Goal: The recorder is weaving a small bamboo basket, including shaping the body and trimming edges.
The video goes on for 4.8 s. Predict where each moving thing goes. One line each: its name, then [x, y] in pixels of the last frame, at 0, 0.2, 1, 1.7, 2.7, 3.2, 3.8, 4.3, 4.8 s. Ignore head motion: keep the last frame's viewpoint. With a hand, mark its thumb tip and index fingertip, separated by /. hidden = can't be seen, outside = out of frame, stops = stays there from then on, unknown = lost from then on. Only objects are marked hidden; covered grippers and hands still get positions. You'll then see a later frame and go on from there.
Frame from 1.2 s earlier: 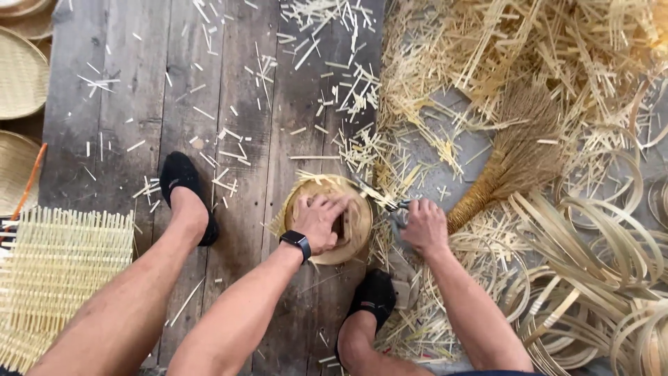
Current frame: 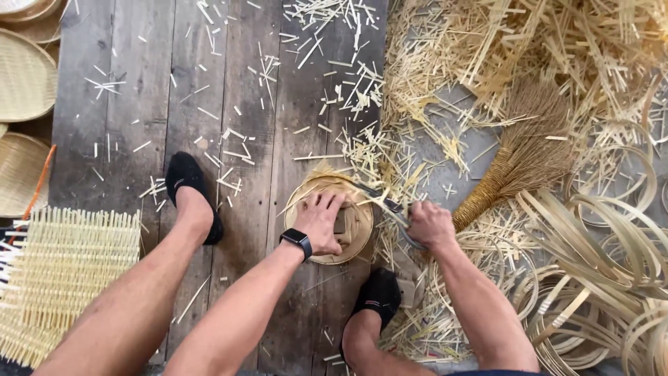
round bamboo basket with wooden mold: [330, 219] [331, 218] [329, 211] [330, 214] [342, 233] [339, 238] [342, 223] [342, 224] [336, 225]
large metal scissors: [390, 205] [388, 202] [393, 202] [382, 201] [441, 180] stops
left hand: [339, 249]/[341, 193] [337, 252]/[347, 195] [330, 233]/[348, 190] [321, 246]/[354, 211] [360, 193]/[355, 189] [306, 201]/[303, 205] [307, 237]/[313, 235] [317, 246]/[320, 242] [312, 246]/[312, 243]
right hand: [416, 215]/[417, 211] [394, 212]/[408, 195] [408, 208]/[416, 205] [400, 205]/[406, 191] [379, 224]/[383, 223] [375, 250]/[377, 248] [373, 254]/[368, 253] [371, 251]/[366, 249] [364, 255]/[364, 247]

